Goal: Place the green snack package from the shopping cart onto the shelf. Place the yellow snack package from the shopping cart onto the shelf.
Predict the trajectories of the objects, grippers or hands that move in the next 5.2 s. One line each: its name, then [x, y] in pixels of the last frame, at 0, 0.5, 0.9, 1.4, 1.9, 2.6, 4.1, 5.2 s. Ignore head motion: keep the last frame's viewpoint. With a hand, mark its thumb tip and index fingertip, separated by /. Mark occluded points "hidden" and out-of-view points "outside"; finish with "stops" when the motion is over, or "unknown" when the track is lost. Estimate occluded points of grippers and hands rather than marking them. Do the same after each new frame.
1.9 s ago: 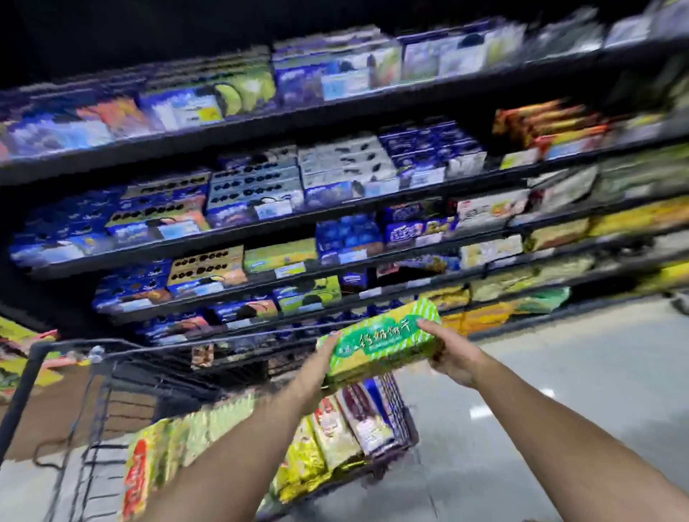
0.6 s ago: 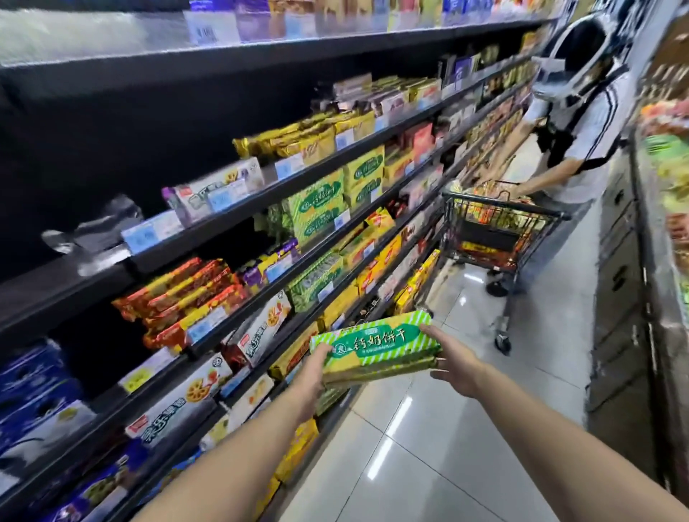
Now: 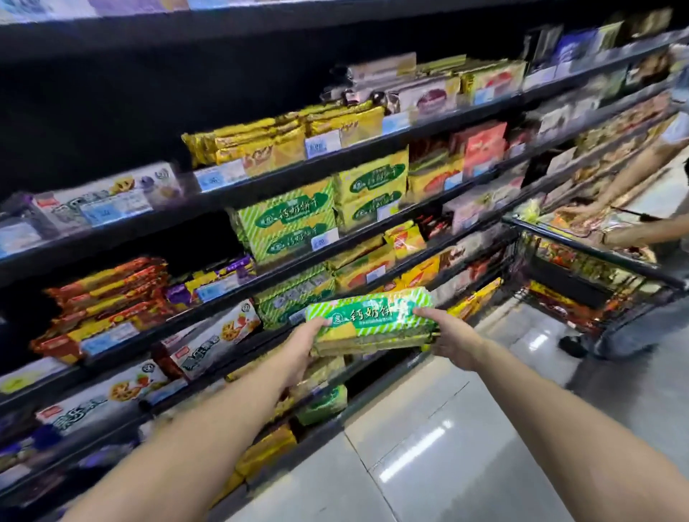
green striped biscuit package: [370, 321] [341, 312] [321, 304] [308, 289] [296, 284] stops
left hand: [332, 323]/[336, 327] [307, 327]/[303, 323] [294, 328]/[281, 315] [282, 311]/[264, 306] [271, 301]/[251, 301] [285, 332]/[269, 329] outside unknown
right hand: [410, 310]/[410, 315] [373, 316]/[373, 311] [352, 307]/[349, 295] [337, 286]/[337, 267] [322, 274]/[332, 254] [343, 301]/[343, 283] outside outside

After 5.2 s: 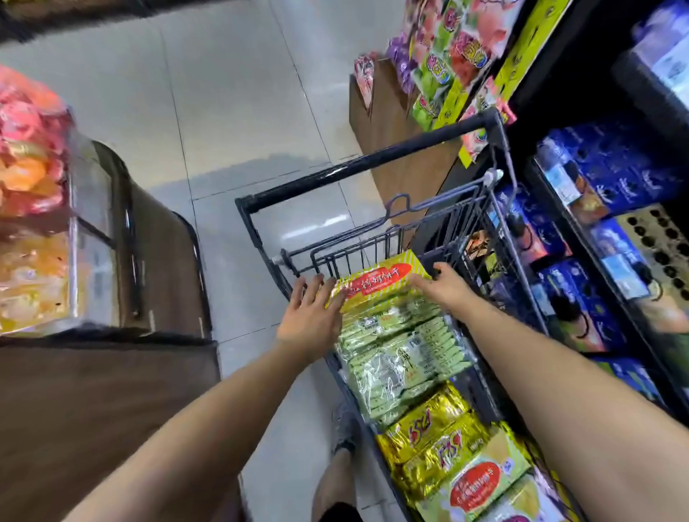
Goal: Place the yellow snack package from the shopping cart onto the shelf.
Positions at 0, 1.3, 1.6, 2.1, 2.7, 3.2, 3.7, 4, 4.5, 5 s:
yellow striped biscuit package with red label: [379, 280] outside outside outside hidden hidden hidden hidden hidden hidden
left hand: [339, 316]/[340, 290] [579, 481]/[522, 441] outside outside unknown
right hand: [406, 275]/[435, 264] outside outside unknown

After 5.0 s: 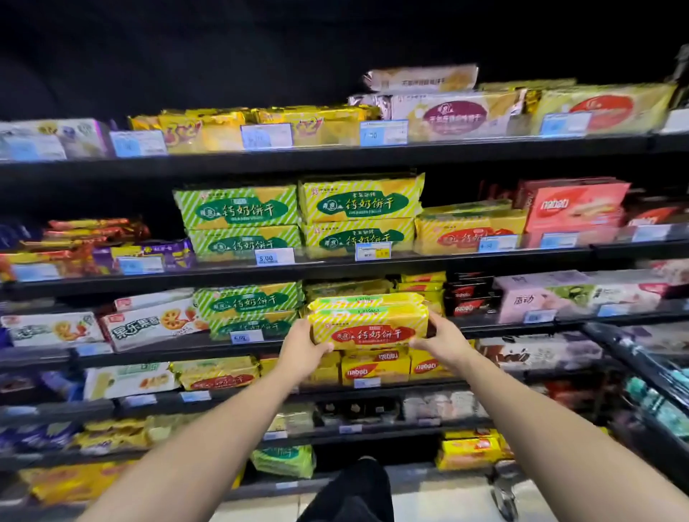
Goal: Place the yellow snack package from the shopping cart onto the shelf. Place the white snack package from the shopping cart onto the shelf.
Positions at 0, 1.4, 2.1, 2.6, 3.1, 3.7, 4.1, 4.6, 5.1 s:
yellow striped biscuit package with red label: [369, 323] [344, 299] stops
left hand: [333, 345]/[318, 333] [331, 327]/[324, 316] [271, 419]/[263, 408] outside outside outside outside outside outside
right hand: [409, 345]/[415, 312] [391, 314]/[406, 309] [347, 391]/[355, 371] outside/[9, 438] outside outside outside outside outside

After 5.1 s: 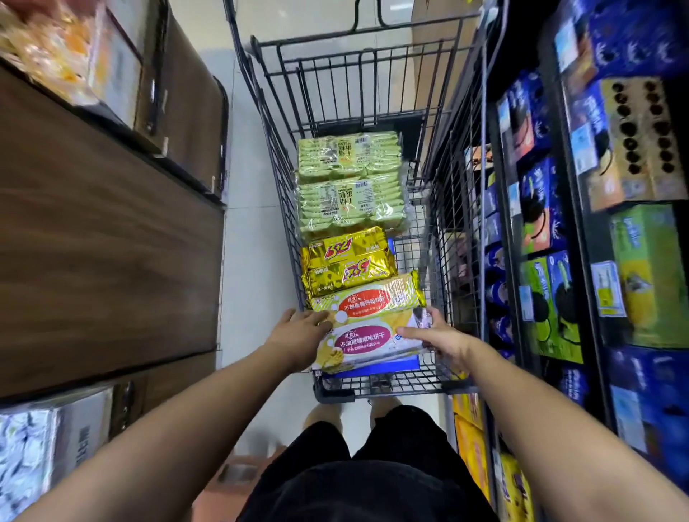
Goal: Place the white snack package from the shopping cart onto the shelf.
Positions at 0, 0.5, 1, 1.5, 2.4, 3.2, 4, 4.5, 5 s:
white biscuit package with purple label: [369, 340] [411, 354] outside outside outside hidden hidden hidden hidden
left hand: [310, 343]/[330, 319] [363, 311]/[358, 297] [496, 462]/[483, 477] outside outside unknown
right hand: [396, 334]/[418, 308] [449, 380]/[480, 335] outside outside outside unknown

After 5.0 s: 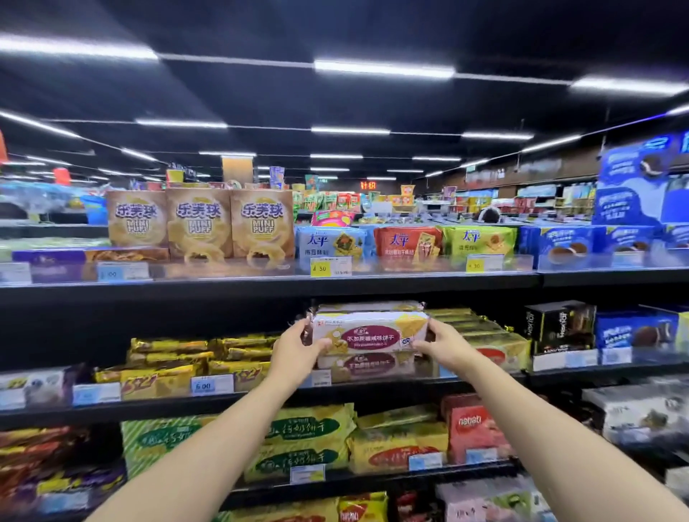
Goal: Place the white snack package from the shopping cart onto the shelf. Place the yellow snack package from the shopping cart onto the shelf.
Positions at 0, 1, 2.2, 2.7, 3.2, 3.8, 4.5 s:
left hand: [330, 341]/[315, 325] [311, 360]/[288, 347] outside unknown
right hand: [408, 343]/[411, 332] [412, 352]/[424, 353] outside outside outside outside outside

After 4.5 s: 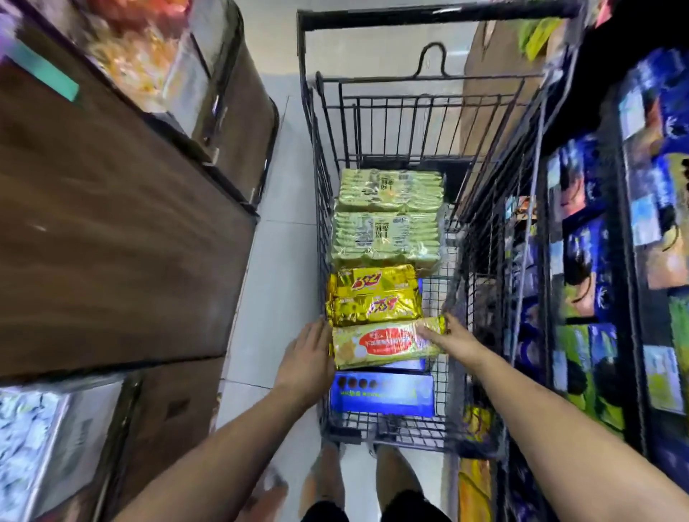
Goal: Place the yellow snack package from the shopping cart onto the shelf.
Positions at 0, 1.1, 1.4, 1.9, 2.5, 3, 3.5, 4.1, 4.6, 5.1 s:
pale yellow biscuit package with red oval: [388, 341] [476, 418] outside outside hidden hidden hidden hidden hidden hidden
left hand: [330, 355]/[326, 320] [432, 367]/[422, 379] outside/[496, 514] outside unknown
right hand: [415, 330]/[439, 316] [510, 487]/[557, 457] outside outside unknown

